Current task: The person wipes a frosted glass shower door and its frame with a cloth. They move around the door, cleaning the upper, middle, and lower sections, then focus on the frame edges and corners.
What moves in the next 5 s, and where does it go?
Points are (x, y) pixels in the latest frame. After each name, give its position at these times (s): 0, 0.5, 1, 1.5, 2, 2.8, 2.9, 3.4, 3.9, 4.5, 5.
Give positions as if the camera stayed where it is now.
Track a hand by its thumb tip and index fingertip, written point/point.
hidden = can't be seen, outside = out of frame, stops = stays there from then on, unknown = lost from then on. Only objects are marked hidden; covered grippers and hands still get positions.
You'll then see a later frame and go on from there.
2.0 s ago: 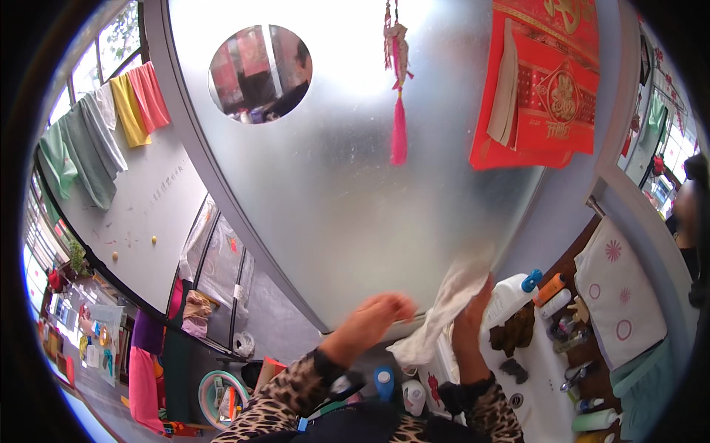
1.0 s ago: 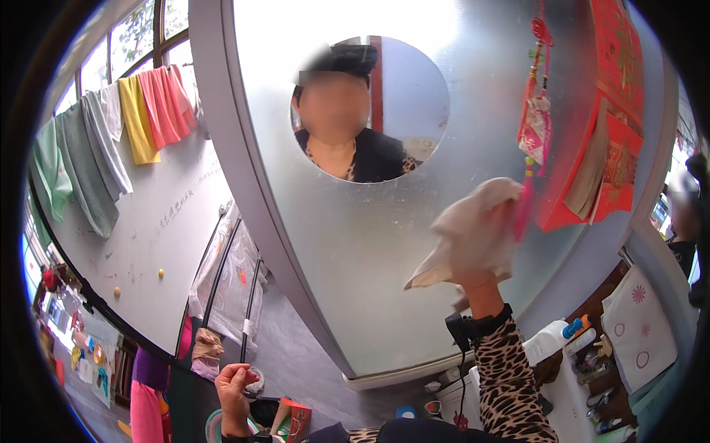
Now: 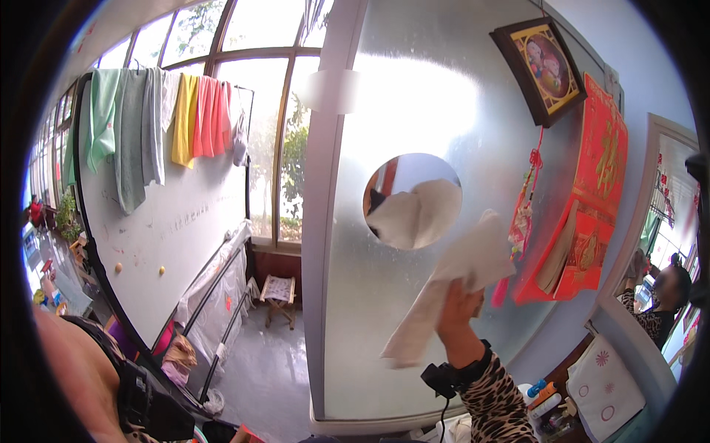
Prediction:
beige cleaning cloth: (457, 277) (434, 149) (407, 131) (414, 119) (421, 20) (411, 19) (420, 21) (425, 0) (401, 71) (363, 195) (326, 301)
left hand: (165, 328)/(93, 136) (187, 271)/(125, 117) (381, 159)/(387, 57) (422, 83)/(434, 16) outside outside outside outside (402, 8)/outside (385, 146)/(325, 79) (349, 331)/(301, 301)
right hand: (422, 291)/(445, 263) (423, 87)/(434, 53) (358, 103)/(366, 52) (416, 74)/(406, 33) outside outside outside outside (371, 4)/outside (326, 120)/(322, 83) (305, 288)/(292, 263)

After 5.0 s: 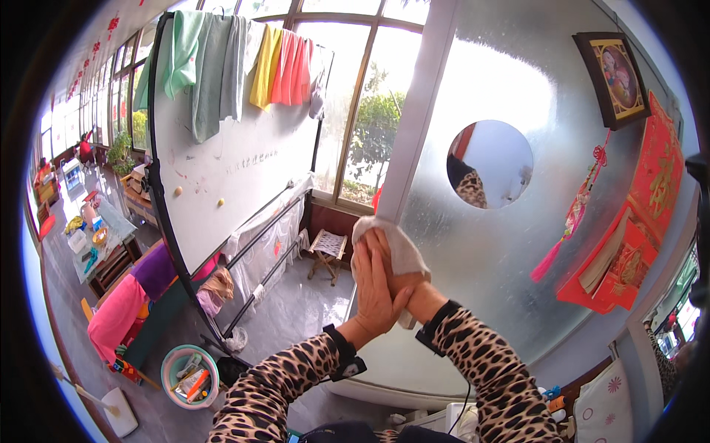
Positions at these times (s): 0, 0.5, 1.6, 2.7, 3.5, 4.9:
beige cleaning cloth: (394, 253) (433, 126) (424, 226) (356, 282) (335, 375) (379, 374)
left hand: (410, 286)/(372, 245) (462, 151)/(422, 88) (432, 241)/(398, 179) (363, 285)/(364, 275) (326, 357)/(332, 360) (381, 362)/(385, 366)
right hand: (374, 238)/(368, 210) (399, 125)/(400, 84) (379, 196)/(383, 156) (389, 322)/(385, 307) outside outside

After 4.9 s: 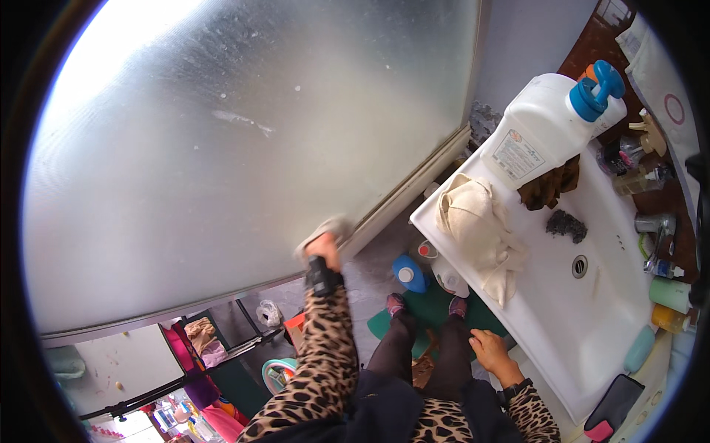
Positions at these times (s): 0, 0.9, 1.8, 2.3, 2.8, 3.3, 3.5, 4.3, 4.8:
beige cleaning cloth: (327, 233) (285, 263) (162, 260) (320, 146) (445, 63) outside (461, 68) hidden (143, 296)
left hand: (312, 223)/(324, 216) (267, 246)/(282, 235) (178, 237)/(185, 195) (256, 313)/(276, 270) (267, 381)/(278, 372) (255, 385)/(271, 377) (264, 382)/(276, 375) (264, 393)/(272, 385) (285, 413)/(294, 405)
right hand: (472, 340)/(473, 332) (470, 330)/(472, 323) (429, 308)/(426, 277) (298, 179)/(290, 173) (465, 31)/(443, 35) outside (469, 44)/(460, 45) (96, 320)/(87, 304) (169, 325)/(164, 313)

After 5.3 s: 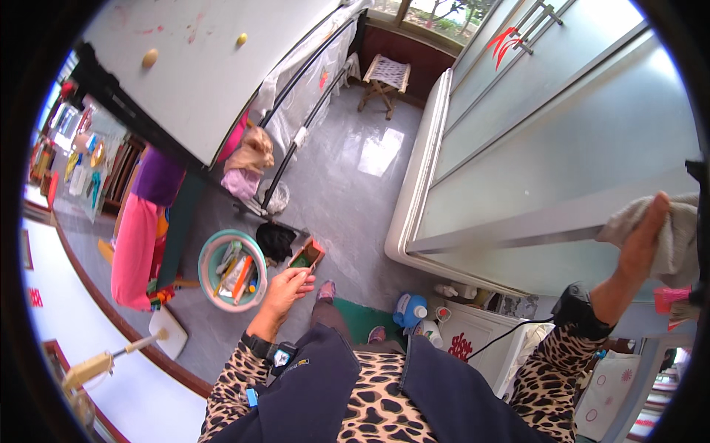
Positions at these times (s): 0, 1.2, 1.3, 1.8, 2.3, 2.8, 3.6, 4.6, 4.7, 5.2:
beige cleaning cloth: (660, 235) hidden hidden hidden hidden hidden hidden (463, 237) (451, 239) (338, 287)
left hand: (302, 273)/(309, 272) (311, 231)/(314, 236) (314, 229)/(316, 233) (315, 233)/(318, 237) (401, 68)/(407, 19) unknown

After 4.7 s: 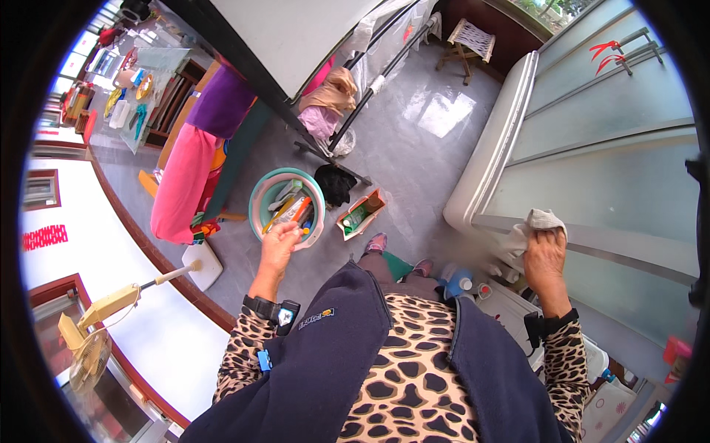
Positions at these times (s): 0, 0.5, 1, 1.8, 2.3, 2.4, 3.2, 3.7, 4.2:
beige cleaning cloth: (535, 229) (415, 250) (382, 274) (320, 287) (333, 284) (335, 282) (345, 274) (354, 274) (382, 250)
red paper bag with bottles: (362, 214) (362, 214) (362, 214) (363, 213) (412, 238) (428, 245) (466, 253) stops
left hand: (296, 231)/(297, 224) (398, 287)/(405, 236) (364, 280)/(371, 274) (307, 297)/(311, 295) (323, 292)/(327, 290) (325, 291)/(329, 288) (334, 284)/(338, 280) (344, 281)/(349, 277) (372, 236)/(380, 240)
right hand: (532, 250)/(536, 228) (422, 263)/(422, 258) (399, 274)/(402, 265) (362, 227)/(361, 229) (404, 257)/(401, 254) (418, 262)/(415, 260) (466, 274)/(466, 273) (461, 287)/(458, 286) (455, 359)/(453, 357)

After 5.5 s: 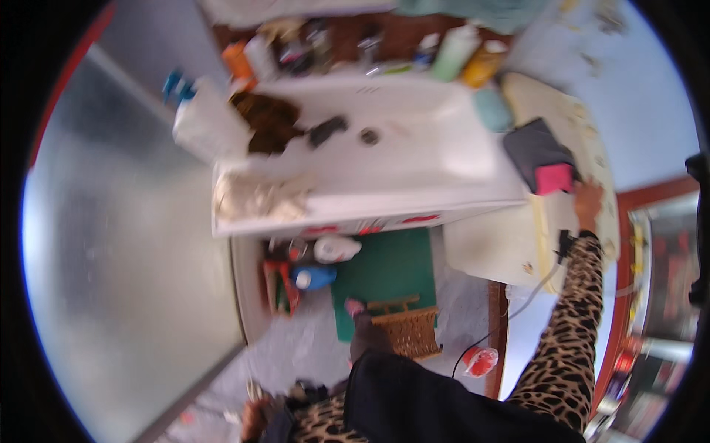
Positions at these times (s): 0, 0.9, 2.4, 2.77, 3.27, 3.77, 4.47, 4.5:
beige cleaning cloth: (257, 396) (288, 413) outside stops
metal scraper knife: (579, 177) (570, 211) (400, 324) (400, 315) (433, 334) (484, 356) (453, 353) (450, 350)
left hand: (258, 400)/(267, 399) (289, 415)/(291, 411) outside outside outside outside stops
right hand: (576, 185)/(586, 177) (560, 233)/(558, 213) (411, 343)/(422, 341) (410, 333)/(421, 329) (444, 352)/(453, 348) (489, 371)/(497, 368) (465, 370)/(474, 367) (461, 367)/(470, 365)

